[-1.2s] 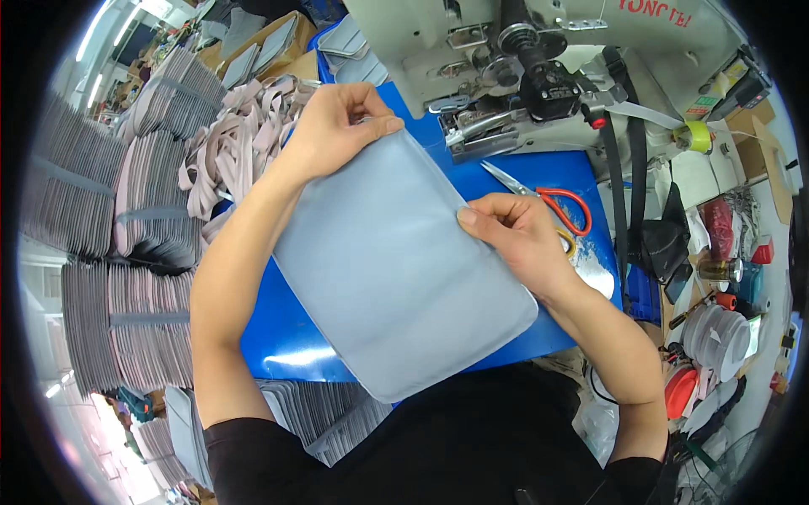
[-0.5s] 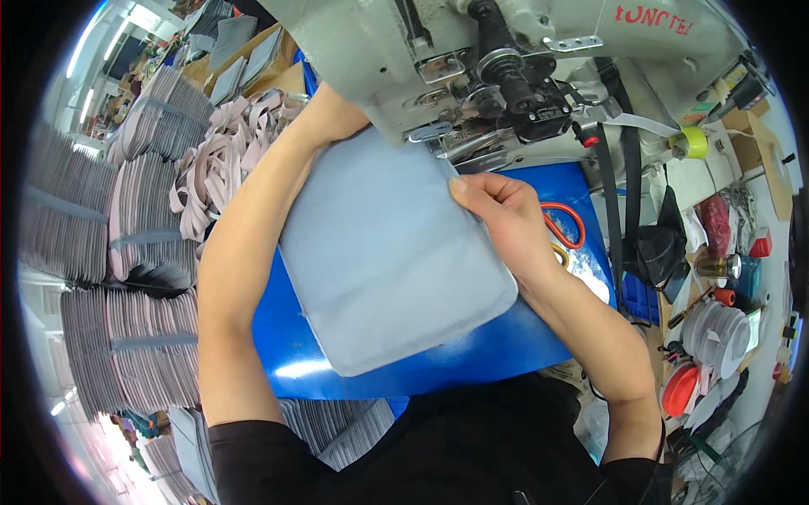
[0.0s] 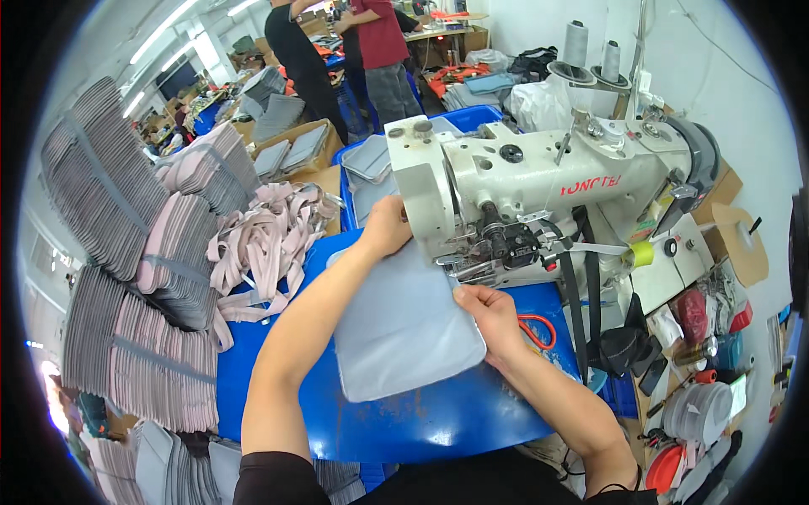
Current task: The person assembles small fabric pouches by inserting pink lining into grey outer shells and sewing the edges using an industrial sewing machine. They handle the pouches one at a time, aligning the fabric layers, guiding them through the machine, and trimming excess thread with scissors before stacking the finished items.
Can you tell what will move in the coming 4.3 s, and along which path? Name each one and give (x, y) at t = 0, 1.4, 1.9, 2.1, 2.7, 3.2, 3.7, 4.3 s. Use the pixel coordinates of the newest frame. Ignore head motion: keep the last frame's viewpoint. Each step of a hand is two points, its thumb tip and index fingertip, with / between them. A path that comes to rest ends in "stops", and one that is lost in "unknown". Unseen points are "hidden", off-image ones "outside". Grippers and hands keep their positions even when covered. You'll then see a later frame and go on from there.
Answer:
grey fabric pouch with pink lining: (402, 316) (385, 266) (393, 279) (393, 279) (393, 279) (389, 269) (395, 266) (391, 274)
left hand: (422, 232)/(423, 208) (433, 303)/(443, 296) unknown

